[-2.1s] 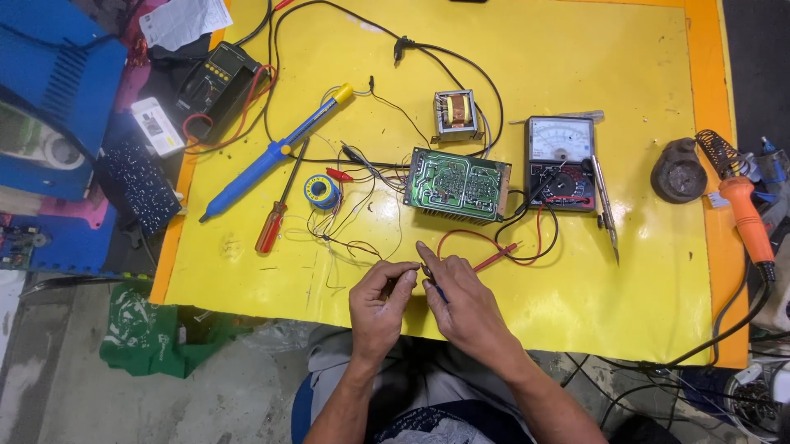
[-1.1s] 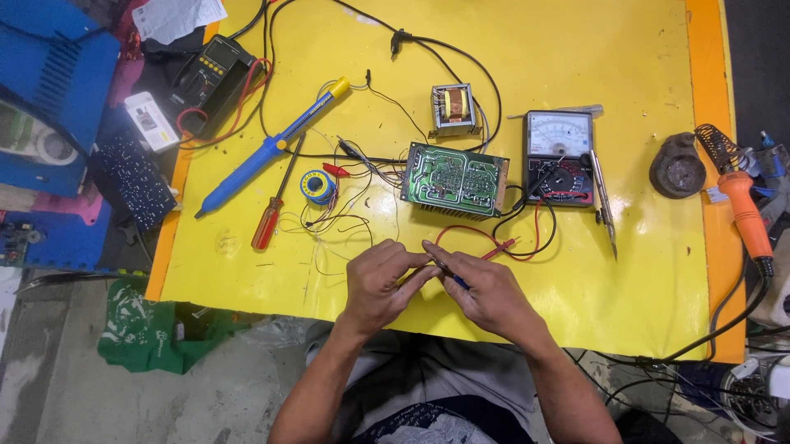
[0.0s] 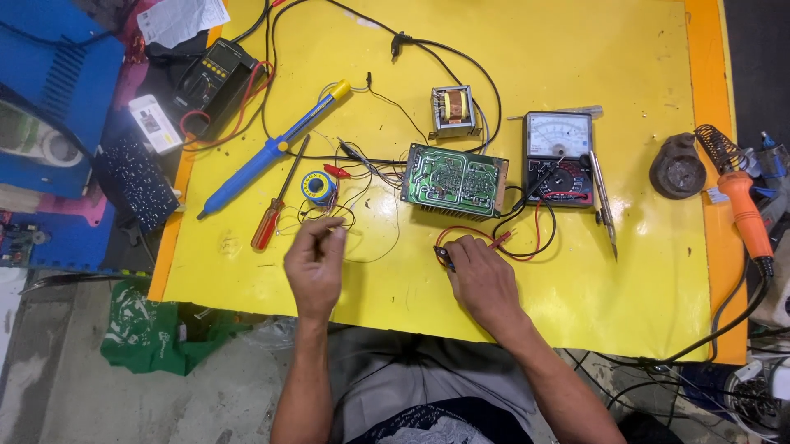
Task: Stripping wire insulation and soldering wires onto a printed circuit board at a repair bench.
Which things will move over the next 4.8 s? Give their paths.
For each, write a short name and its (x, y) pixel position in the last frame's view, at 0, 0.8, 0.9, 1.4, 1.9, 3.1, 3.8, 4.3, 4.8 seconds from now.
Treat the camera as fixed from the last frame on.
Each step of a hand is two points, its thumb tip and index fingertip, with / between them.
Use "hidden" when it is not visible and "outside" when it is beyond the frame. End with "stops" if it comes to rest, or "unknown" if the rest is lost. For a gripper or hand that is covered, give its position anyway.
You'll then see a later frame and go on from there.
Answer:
blue-handled wire cutters: (446, 259) (440, 255) (437, 253) (540, 248) (549, 248) stops
thin red and black wire: (342, 211) (350, 209) (348, 213) (345, 232) (364, 233) (378, 230) (381, 233) (395, 229) (389, 222)
left hand: (342, 231)/(343, 221) (372, 222)/(369, 221) (372, 228)/(370, 227) (371, 261)/(369, 256) (415, 282)/(420, 278) (439, 236)/(445, 223) (454, 259)/(458, 253) (465, 257)/(469, 252) (457, 236)/(456, 229)
right hand: (452, 263)/(451, 257) (447, 256)/(448, 251) (448, 255)/(448, 253) (523, 243)/(544, 231) (445, 276)/(441, 269) (451, 236)/(450, 234) (457, 251)/(453, 248) (476, 245)/(477, 249) (744, 219)/(727, 203)

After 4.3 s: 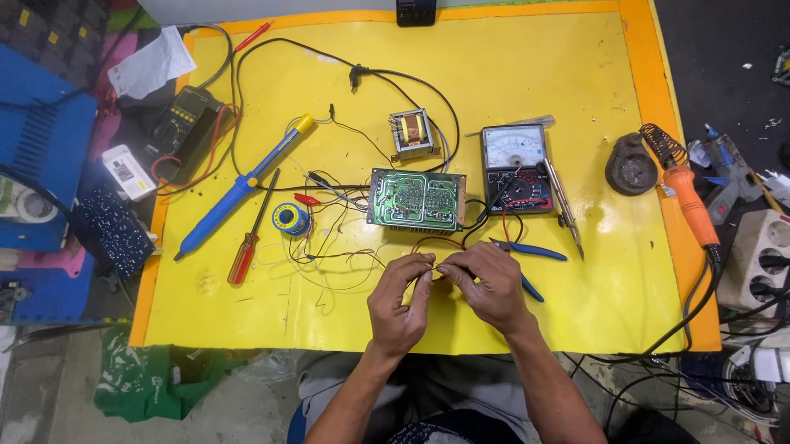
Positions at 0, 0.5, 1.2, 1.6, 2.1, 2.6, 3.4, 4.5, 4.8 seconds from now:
orange soldering iron: (688, 197) (688, 197) (547, 293) (507, 302) (505, 300) stops
thin red and black wire: (359, 253) (355, 246) (351, 242) stops
left hand: (428, 273)/(432, 268) (422, 253)/(420, 247) stops
right hand: (438, 261)/(440, 264) (685, 212)/(672, 197) (533, 296)/(538, 282) (499, 302)/(500, 292) (495, 306)/(497, 294) stops

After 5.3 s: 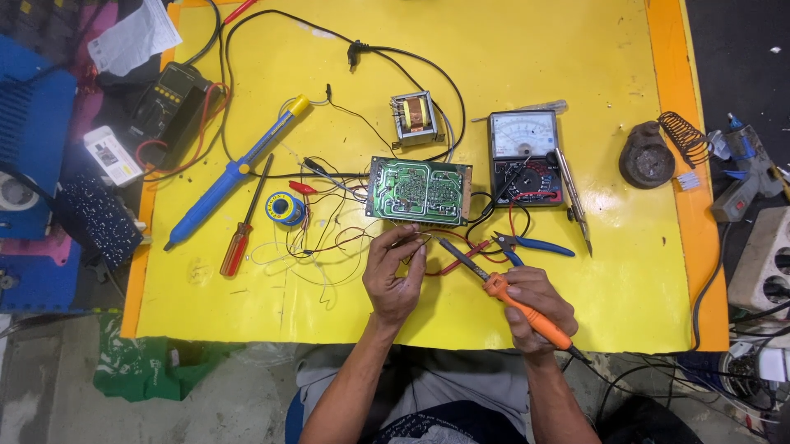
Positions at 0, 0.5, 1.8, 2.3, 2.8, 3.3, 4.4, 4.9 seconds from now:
orange soldering iron: (515, 298) (485, 184) (482, 205) (481, 204) (480, 201) (484, 207) (484, 209) (516, 259)
green circuit board: (418, 191) (421, 190) (418, 208) stops
thin red and black wire: (351, 232) (349, 231) (334, 238) (339, 241) (336, 249) (329, 239) stops
left hand: (422, 245)/(421, 241) (416, 248)/(414, 244) (390, 246)/(390, 237) (415, 249)/(419, 245) (416, 247)/(419, 246) (411, 228)/(410, 226) (417, 234)/(419, 230) (419, 238)/(418, 231)
right hand: (505, 307)/(508, 290) (452, 212)/(475, 172) (455, 235)/(472, 202) (453, 235)/(469, 200) (455, 233)/(470, 196) (455, 239)/(477, 203) (457, 238)/(475, 204) (498, 279)/(509, 257)

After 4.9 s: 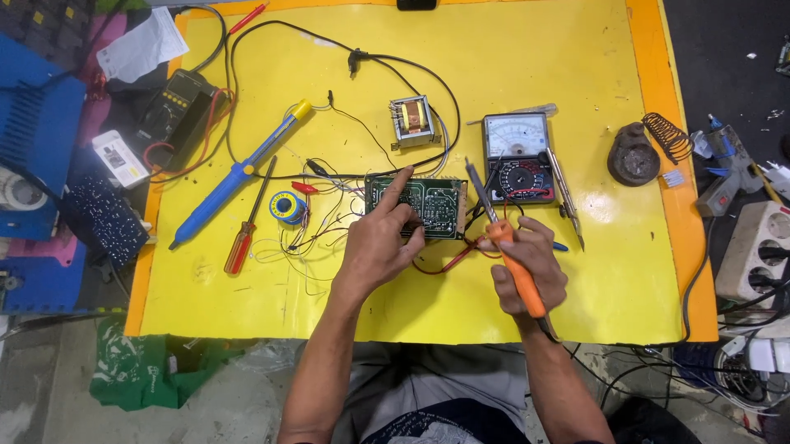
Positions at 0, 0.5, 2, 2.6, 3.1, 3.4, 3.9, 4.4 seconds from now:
orange soldering iron: (509, 250) (504, 299) (504, 299) (501, 296) (512, 290) (487, 212) (475, 203) (475, 203)
thin red and black wire: (330, 232) (330, 232) (331, 232) (331, 232) (330, 233) (329, 232) (313, 232) (298, 236)
left hand: (417, 233)/(416, 227) (417, 235)/(416, 229) (417, 236)/(417, 230) (420, 235)/(419, 227) (418, 237)/(418, 230) (418, 237)/(418, 231) (389, 218)/(391, 216) (355, 227)/(354, 225)
right hand: (492, 269)/(502, 249) (494, 302)/(489, 294) (496, 303)/(490, 290) (492, 301)/(487, 290) (505, 298)/(500, 284) (454, 247)/(478, 204) (442, 234)/(460, 192) (443, 231)/(464, 192)

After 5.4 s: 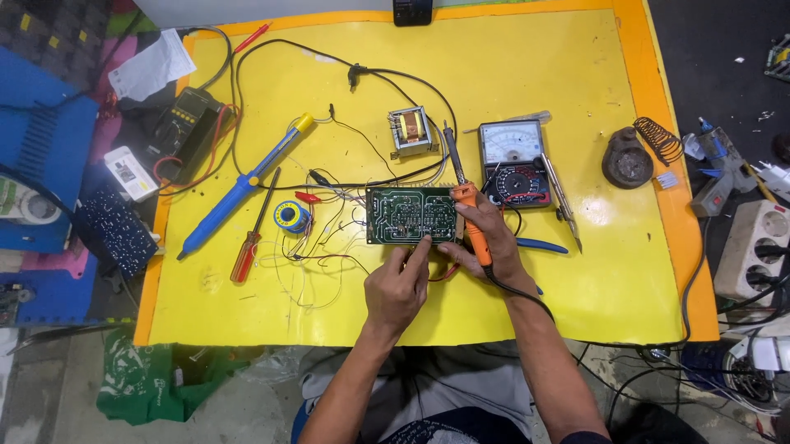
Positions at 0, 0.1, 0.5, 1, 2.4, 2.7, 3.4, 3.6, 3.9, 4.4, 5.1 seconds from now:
orange soldering iron: (469, 212) (470, 211) (471, 207) (471, 208) (471, 207) (472, 208) (471, 210) (471, 209) (502, 229) (509, 289) (506, 293)
thin red and black wire: (342, 257) (343, 255) (344, 256) (338, 258) (333, 242) (329, 247) (339, 241) stops
left hand: (422, 257)/(430, 240) (422, 255)/(430, 239) (419, 261)/(411, 233) (390, 270)/(399, 266) (391, 256)/(392, 251) (395, 251)/(394, 249) (432, 235)/(427, 235) stops
right hand: (443, 241)/(459, 205) (442, 239)/(459, 203) (442, 238)/(458, 199) (445, 238)/(461, 201) (444, 240)/(461, 202) (443, 240)/(461, 202) (442, 239)/(459, 201) (443, 240)/(460, 203) (483, 256)/(491, 221) (499, 293)/(501, 281) (499, 294)/(499, 285)

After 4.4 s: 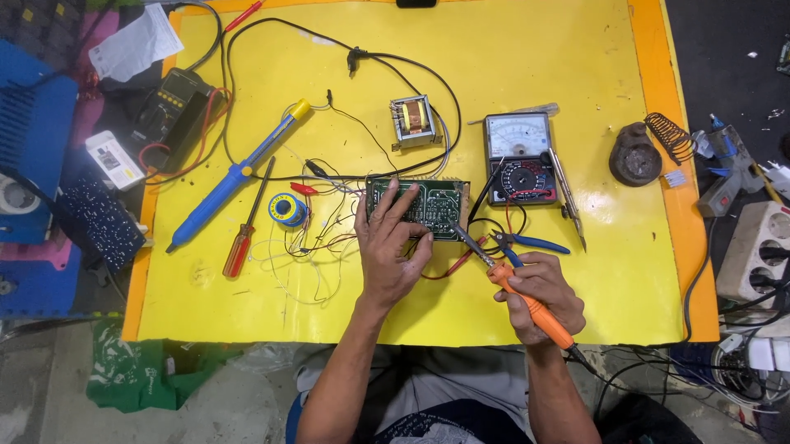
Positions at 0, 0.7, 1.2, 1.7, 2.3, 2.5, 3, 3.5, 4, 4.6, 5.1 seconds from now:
orange soldering iron: (516, 290) (513, 294) (511, 291) (518, 296) (513, 291) (517, 294) (513, 292) (526, 292) (663, 283) (709, 256) (702, 190)
right hand: (506, 294)/(507, 281) (506, 295)/(506, 285) (506, 293)/(505, 283) (512, 297)/(512, 285) (504, 291)/(505, 280) (510, 295)/(511, 282) (506, 292)/(505, 283) (528, 295)/(524, 282) (675, 287)/(677, 270) (723, 253)/(721, 244) (689, 186)/(673, 183)

